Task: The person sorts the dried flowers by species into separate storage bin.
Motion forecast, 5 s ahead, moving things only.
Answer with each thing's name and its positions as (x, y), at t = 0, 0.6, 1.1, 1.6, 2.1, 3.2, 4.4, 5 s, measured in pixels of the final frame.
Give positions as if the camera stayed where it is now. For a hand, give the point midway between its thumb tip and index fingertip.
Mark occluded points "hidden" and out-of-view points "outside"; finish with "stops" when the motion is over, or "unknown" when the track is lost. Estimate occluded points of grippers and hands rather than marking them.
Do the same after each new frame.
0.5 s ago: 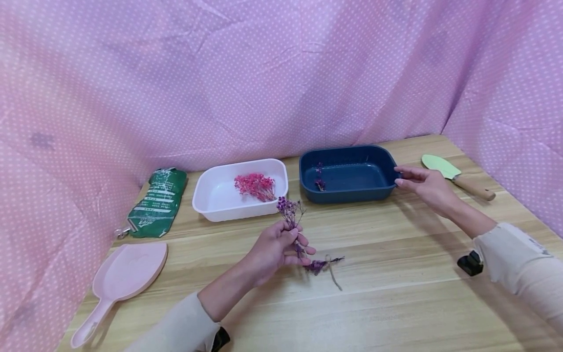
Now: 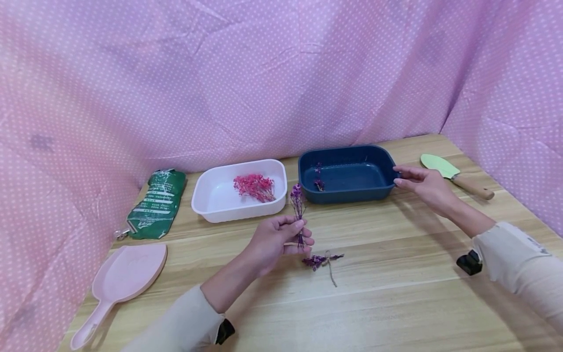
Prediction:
purple dried flower sprig: (298, 209) (305, 187) (305, 173) (314, 160) (339, 174) stops
purple dried flower sprig tied with twine: (320, 261) (320, 261) (320, 261) (320, 261) (320, 261) (320, 261) (325, 250) (318, 187)
left hand: (304, 225) (311, 203) (315, 184) (321, 169) (314, 165) (301, 215) (326, 252) (317, 188)

